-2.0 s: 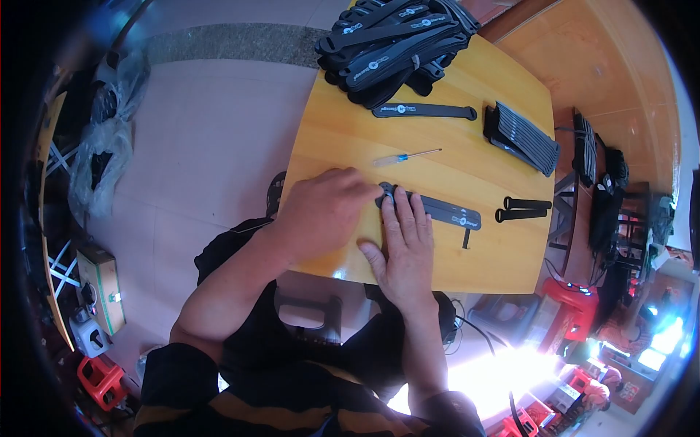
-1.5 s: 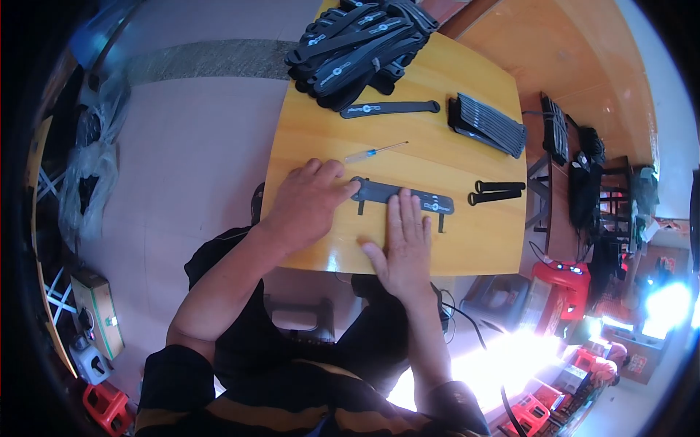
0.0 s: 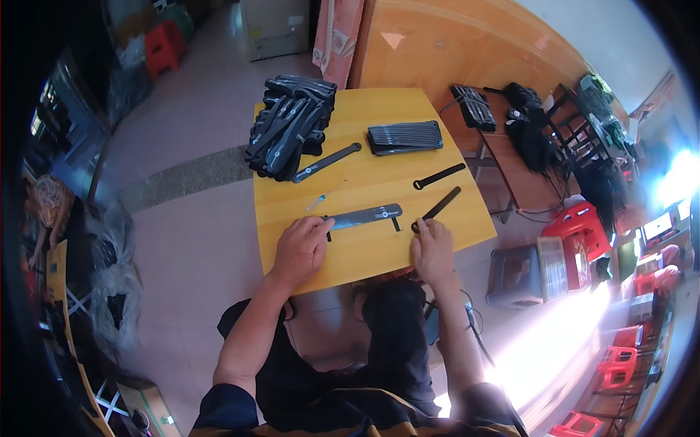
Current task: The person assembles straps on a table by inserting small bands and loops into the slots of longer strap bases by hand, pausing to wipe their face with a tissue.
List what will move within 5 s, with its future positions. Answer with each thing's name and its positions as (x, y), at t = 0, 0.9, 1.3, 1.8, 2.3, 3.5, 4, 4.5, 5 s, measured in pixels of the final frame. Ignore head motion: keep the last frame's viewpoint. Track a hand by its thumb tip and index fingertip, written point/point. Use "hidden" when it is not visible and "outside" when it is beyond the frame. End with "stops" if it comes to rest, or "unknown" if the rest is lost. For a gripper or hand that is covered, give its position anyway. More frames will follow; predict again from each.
black hook-and-loop strap with buckle: (439, 208) (352, 258) (352, 231) (360, 225) stops
left hand: (320, 237)/(332, 223) (346, 261)/(342, 253) (309, 235)/(311, 236) (315, 230)/(314, 236) stops
right hand: (416, 241)/(422, 220) (357, 261)/(355, 253) (391, 226)/(391, 226) (398, 210)/(396, 210) stops

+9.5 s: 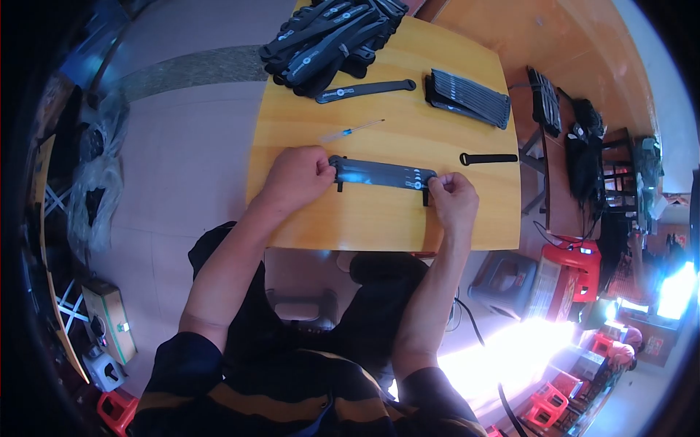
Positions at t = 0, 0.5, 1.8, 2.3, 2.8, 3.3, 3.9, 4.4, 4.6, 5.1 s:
black hook-and-loop strap with buckle: (489, 158) (489, 158) (489, 158) (489, 158) (494, 158) (478, 210) (417, 212) (361, 227) (352, 222) (362, 221)
left hand: (329, 171)/(320, 173) (315, 179)/(317, 167) (360, 230)/(364, 173) (343, 229)/(342, 172) (321, 221)/(326, 189) (325, 226)/(332, 212) (360, 248)/(368, 232) (334, 223)/(333, 210) (318, 203)/(320, 193) (320, 201)/(320, 201)
right hand: (433, 180)/(436, 185) (399, 207)/(414, 183) (383, 209)/(408, 178) (401, 209)/(423, 181) (447, 163)/(465, 152) (452, 249)/(462, 220) (393, 253)/(400, 240) (361, 242)/(379, 222) (373, 245)/(373, 239) (385, 240)/(385, 229)

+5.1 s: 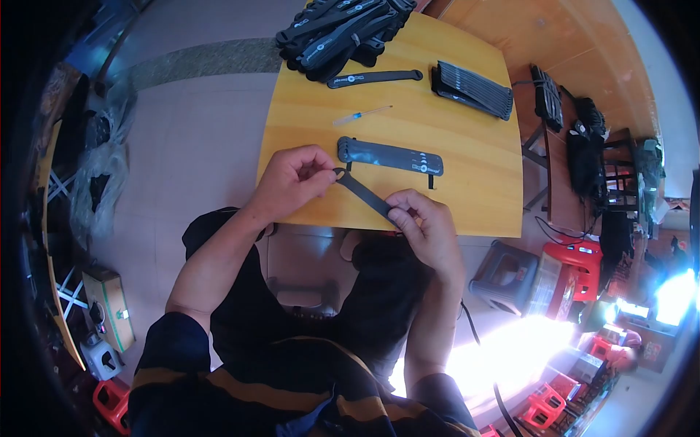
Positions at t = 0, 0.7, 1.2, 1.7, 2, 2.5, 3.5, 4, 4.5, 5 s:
black hook-and-loop strap with buckle: (370, 197) (394, 183) (389, 122) (441, 100) (434, 132) (461, 135) stops
left hand: (331, 175)/(330, 176) (334, 186)/(331, 188) (331, 151)/(327, 153) (387, 104)/(387, 103) (393, 121)/(397, 118) (370, 150)/(373, 142) (436, 154)/(432, 149) (437, 163)/(435, 157) stops
right hand: (392, 216)/(392, 205) (449, 180)/(450, 174) (455, 120)/(457, 114) (481, 123)/(487, 121) (470, 131)/(479, 126) (453, 168)/(453, 169) (441, 172)/(446, 176) (441, 171)/(445, 175) (406, 187)/(414, 186) (235, 342)/(228, 332)

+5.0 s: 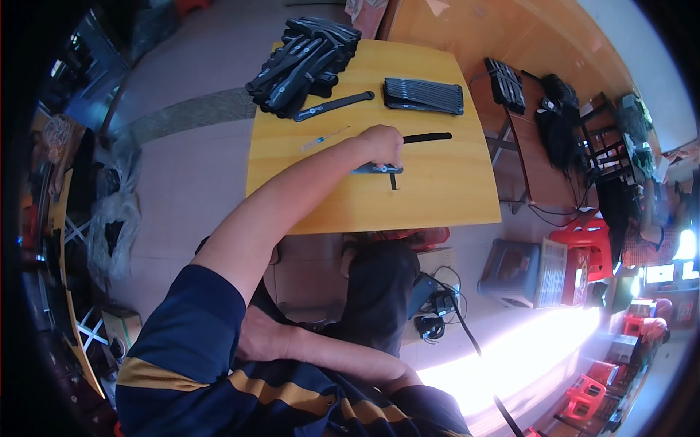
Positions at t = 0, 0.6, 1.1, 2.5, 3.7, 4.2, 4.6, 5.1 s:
black hook-and-loop strap with buckle: hidden (283, 256) (313, 238) (338, 210) stops
left hand: (395, 166)/(390, 161) (265, 267)/(272, 266) (256, 258)/(259, 265) (254, 294)/(239, 269) (249, 378)/(240, 364) (249, 343)/(244, 333) (256, 358)/(252, 349) (238, 386)/(236, 380)
right hand: (232, 336)/(226, 328) (320, 260)/(326, 259) (381, 229)/(384, 226) (383, 243)/(391, 222) (282, 353)/(269, 341) (238, 346)/(230, 337) (241, 345)/(235, 342) (258, 349)/(253, 344)

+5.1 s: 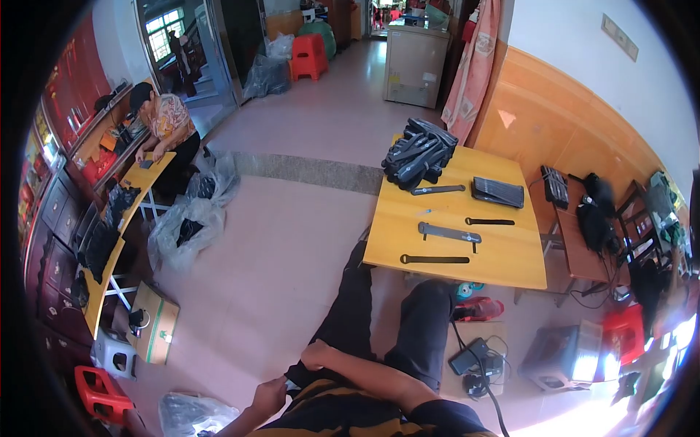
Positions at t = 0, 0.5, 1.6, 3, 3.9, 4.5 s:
white tissue: hidden (221, 345) (349, 318) (329, 420) outside outside
left hand: (287, 389)/(288, 383) (217, 351)/(224, 341) (330, 310)/(340, 301) (295, 398)/(294, 395) (305, 371)/(310, 367) (309, 358)/(310, 349)
right hand: (318, 367)/(313, 364) (313, 361)/(307, 361) (375, 307)/(365, 308) outside/(382, 409) outside outside

